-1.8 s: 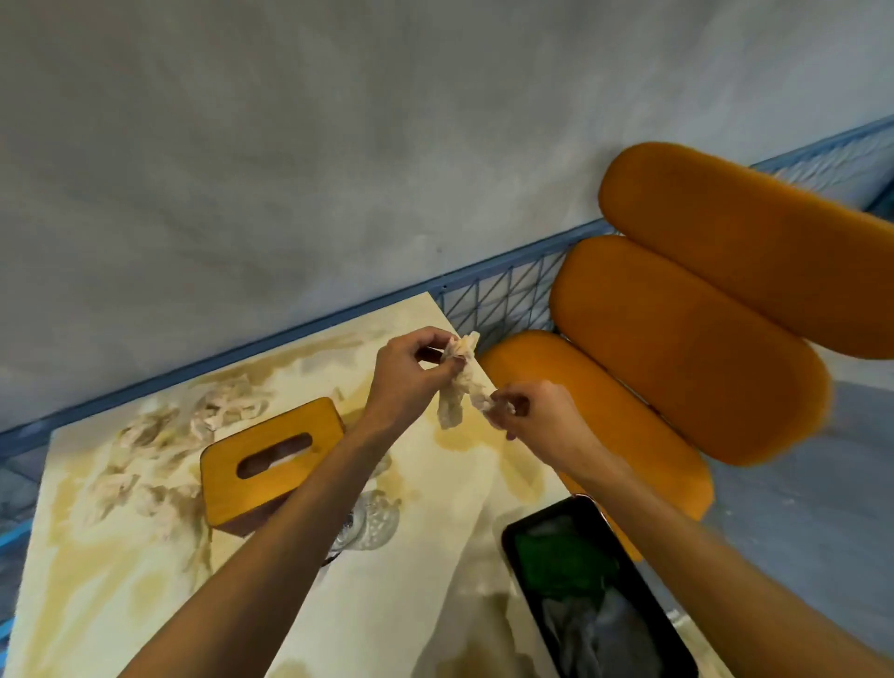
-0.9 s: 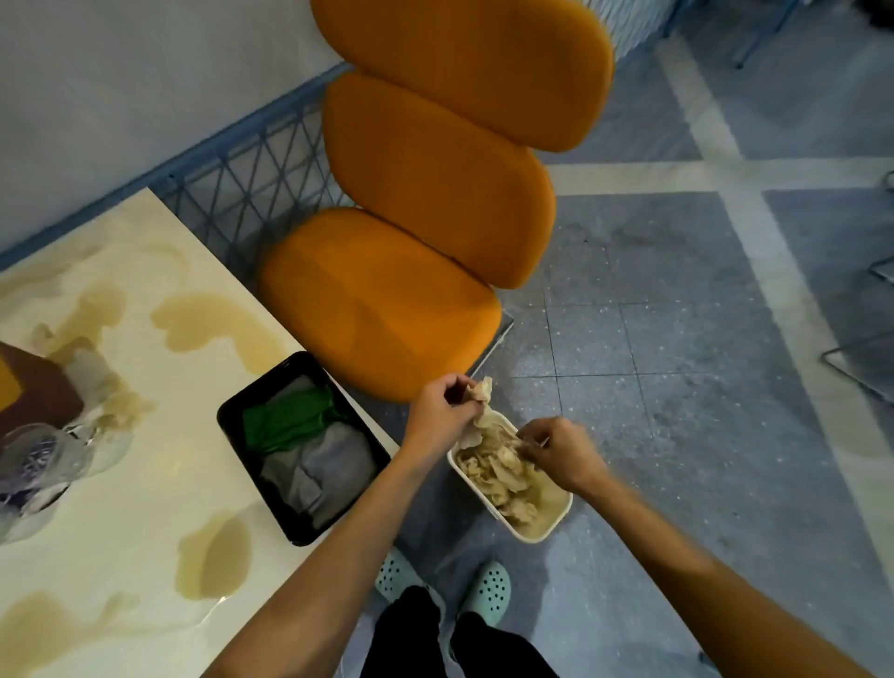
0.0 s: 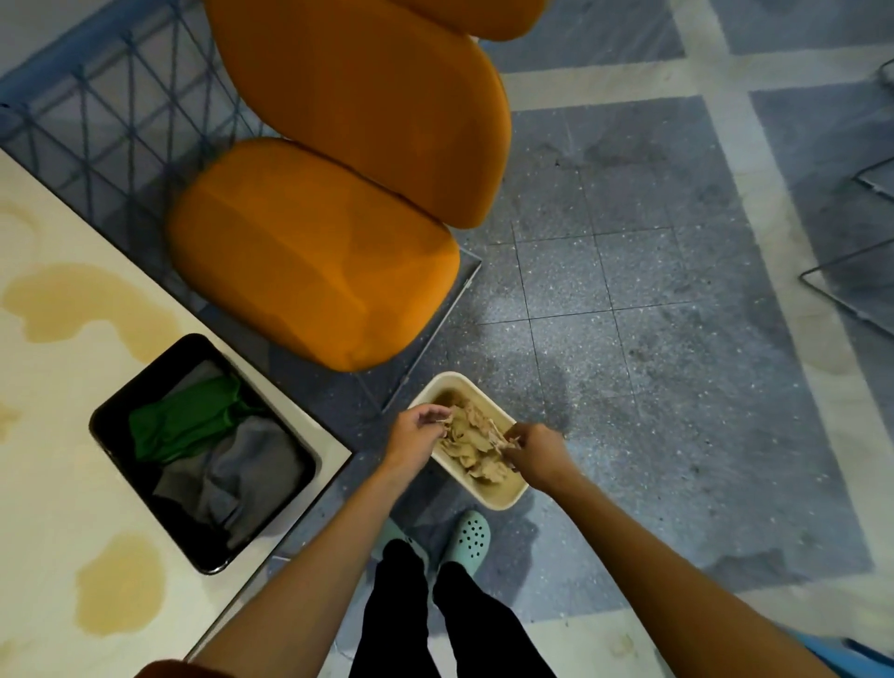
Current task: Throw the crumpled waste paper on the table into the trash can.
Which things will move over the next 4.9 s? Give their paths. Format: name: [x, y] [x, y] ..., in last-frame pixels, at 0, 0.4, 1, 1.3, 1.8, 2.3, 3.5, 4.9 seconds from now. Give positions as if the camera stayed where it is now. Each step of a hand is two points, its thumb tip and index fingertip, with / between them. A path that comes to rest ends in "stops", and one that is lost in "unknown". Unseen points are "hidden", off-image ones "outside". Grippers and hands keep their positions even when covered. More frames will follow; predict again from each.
left hand: [441, 434]/[453, 417] [438, 441]/[450, 429] [389, 473]/[396, 461] [265, 537]/[265, 523] outside outside outside outside
right hand: [505, 453]/[504, 440] [492, 450]/[494, 431] [428, 460]/[424, 459] [302, 524]/[295, 513] outside outside outside outside

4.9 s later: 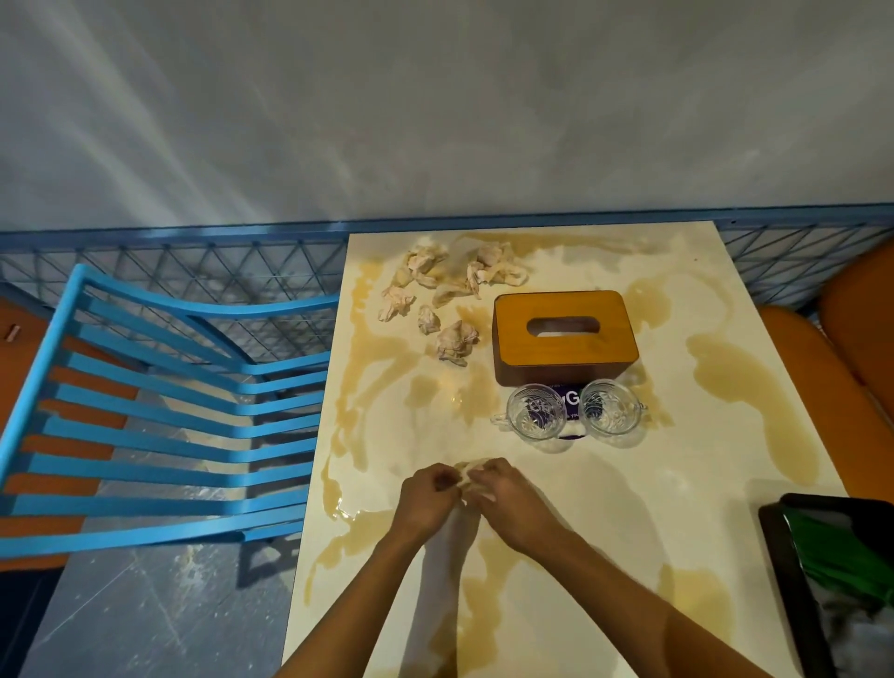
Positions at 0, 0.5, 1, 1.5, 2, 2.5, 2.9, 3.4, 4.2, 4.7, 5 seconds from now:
long soggy tissue: [471, 478] [467, 481] [488, 404] [504, 376] [544, 387] [701, 445] outside outside outside hidden hidden
crumpled tissue wad: [455, 343] [455, 343] [463, 335] [454, 332] [505, 362] [647, 410] [888, 568] outside outside hidden hidden
left hand: [457, 491]/[464, 482] [443, 441]/[453, 439] [457, 363]/[465, 360] [448, 360]/[457, 349] [506, 376]/[507, 345] [661, 435]/[655, 416] outside outside outside outside outside
right hand: [473, 493]/[466, 476] [485, 476]/[466, 461] [500, 406]/[492, 398] [511, 380]/[503, 370] [553, 394]/[548, 375] [717, 459]/[717, 443] outside outside outside outside outside

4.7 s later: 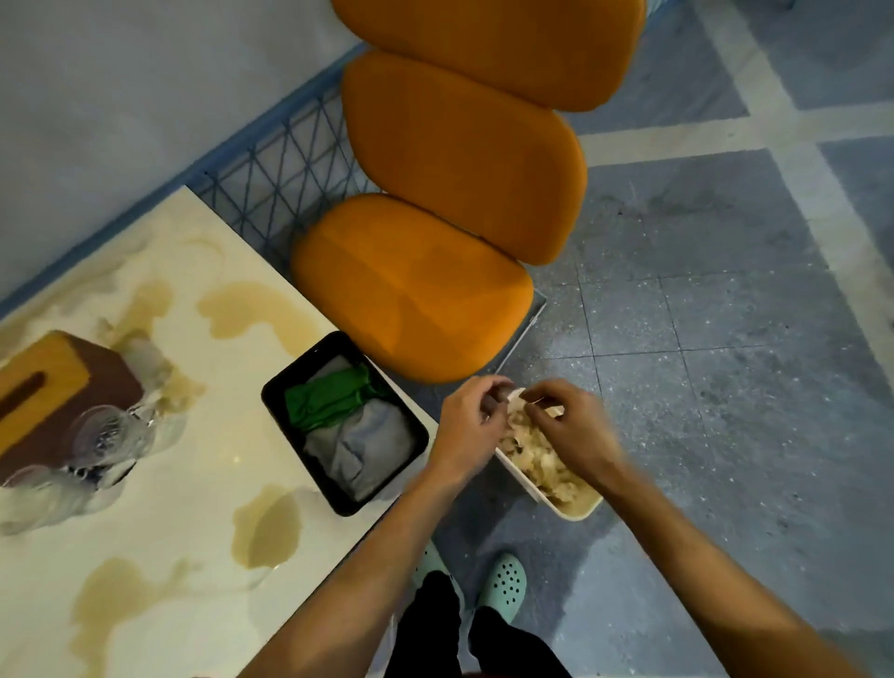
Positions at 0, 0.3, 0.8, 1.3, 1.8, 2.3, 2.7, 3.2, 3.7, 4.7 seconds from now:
crumpled pinkish tissue: outside outside outside outside outside outside outside outside outside [164, 403]
small tissue ball: outside outside outside outside outside outside outside outside outside [211, 395]
left hand: [501, 404]/[509, 384] [382, 393]/[388, 375] [47, 548]/[47, 522] outside outside outside outside outside outside [123, 413]/[109, 411]
right hand: [527, 408]/[521, 396] [430, 363]/[425, 354] [113, 467]/[105, 473] outside outside outside outside outside outside [152, 405]/[148, 400]

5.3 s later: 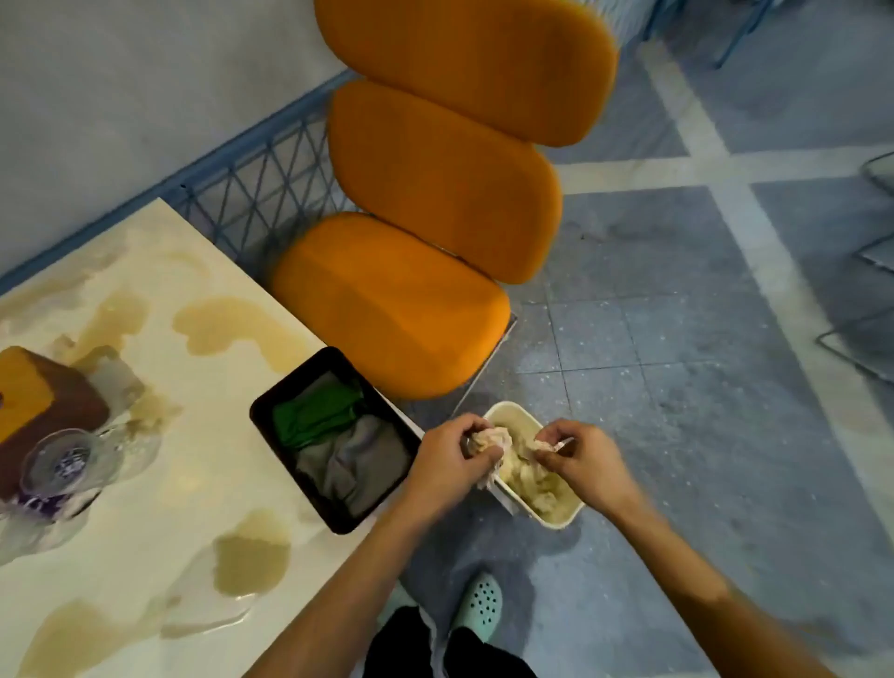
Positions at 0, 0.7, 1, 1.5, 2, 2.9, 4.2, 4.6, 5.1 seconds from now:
crumpled pinkish tissue: [490, 443] [514, 446] hidden hidden hidden hidden hidden hidden hidden
small tissue ball: [545, 446] [579, 475] [563, 460] hidden hidden hidden hidden hidden hidden
left hand: [501, 451]/[492, 432] [520, 459]/[504, 430] [512, 465]/[514, 449] [409, 445]/[417, 433] [73, 526]/[77, 506] outside outside outside outside
right hand: [534, 458]/[538, 450] [578, 478]/[580, 473] [560, 464]/[569, 449] [450, 437]/[446, 438] [138, 494]/[128, 472] outside outside outside outside

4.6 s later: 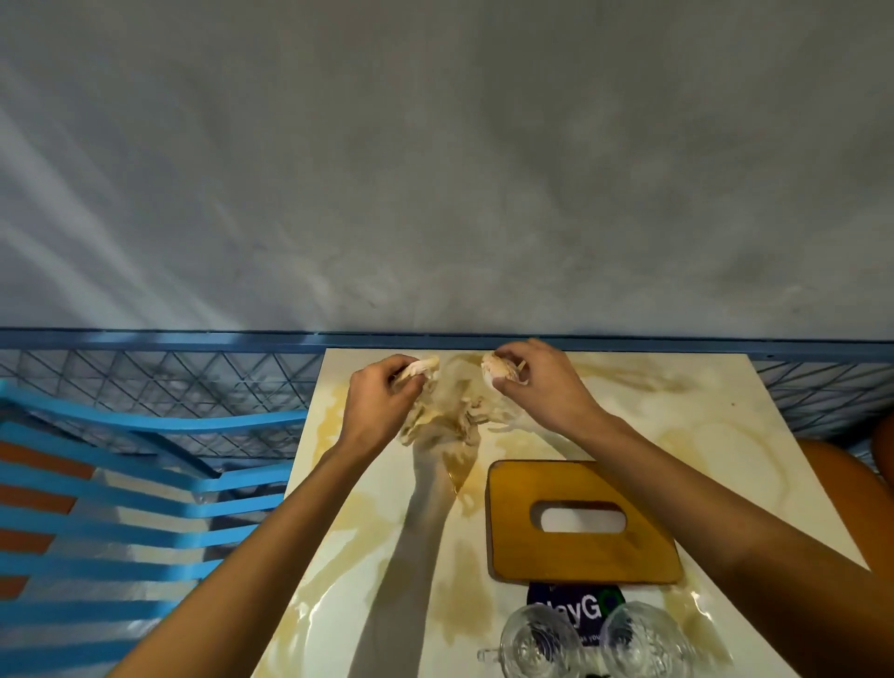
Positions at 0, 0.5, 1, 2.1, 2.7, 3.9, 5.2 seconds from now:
crumpled white tissue: [418, 373] [558, 496] outside outside outside hidden hidden
round crumpled tissue: [499, 369] [639, 520] outside outside outside hidden hidden
left hand: [420, 374]/[421, 365] [575, 505]/[587, 483] outside outside outside outside [425, 448]/[435, 433]
right hand: [493, 377]/[495, 349] [645, 552]/[646, 504] outside outside outside outside [477, 413]/[477, 400]

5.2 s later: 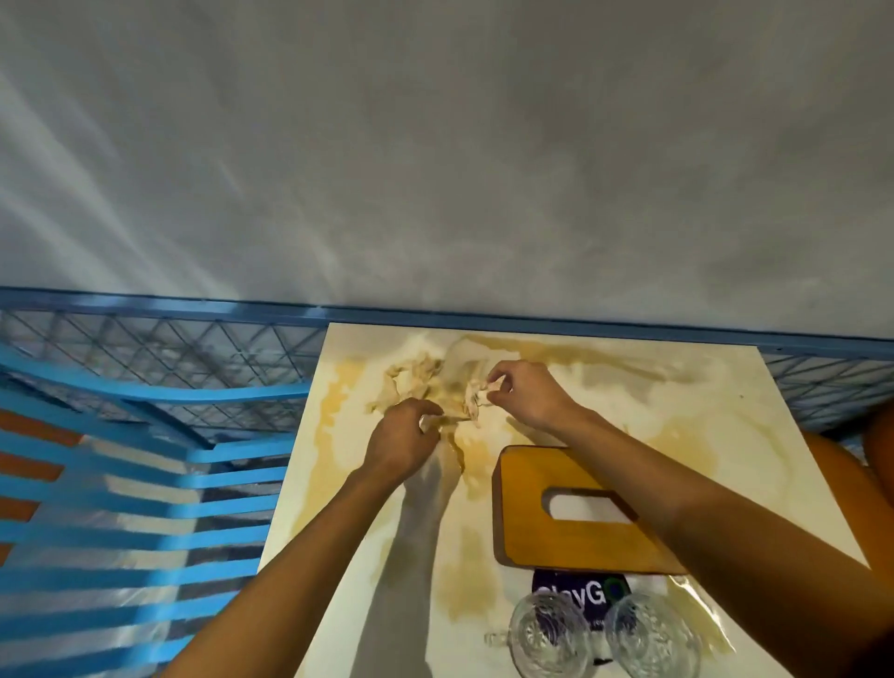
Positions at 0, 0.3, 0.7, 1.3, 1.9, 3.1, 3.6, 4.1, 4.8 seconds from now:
flat soggy tissue scrap: [444, 419] [450, 414] [455, 408] [478, 404] outside outside outside hidden hidden
twisted crumpled tissue: [476, 396] [470, 395] [473, 394] [503, 401] outside outside outside hidden hidden
left hand: [434, 428]/[443, 413] [443, 429]/[444, 409] [438, 410]/[445, 409] [477, 409]/[469, 391] outside outside outside outside outside
right hand: [488, 394]/[487, 381] [458, 397]/[476, 376] [473, 399]/[471, 391] [495, 418]/[487, 385] outside outside outside outside outside

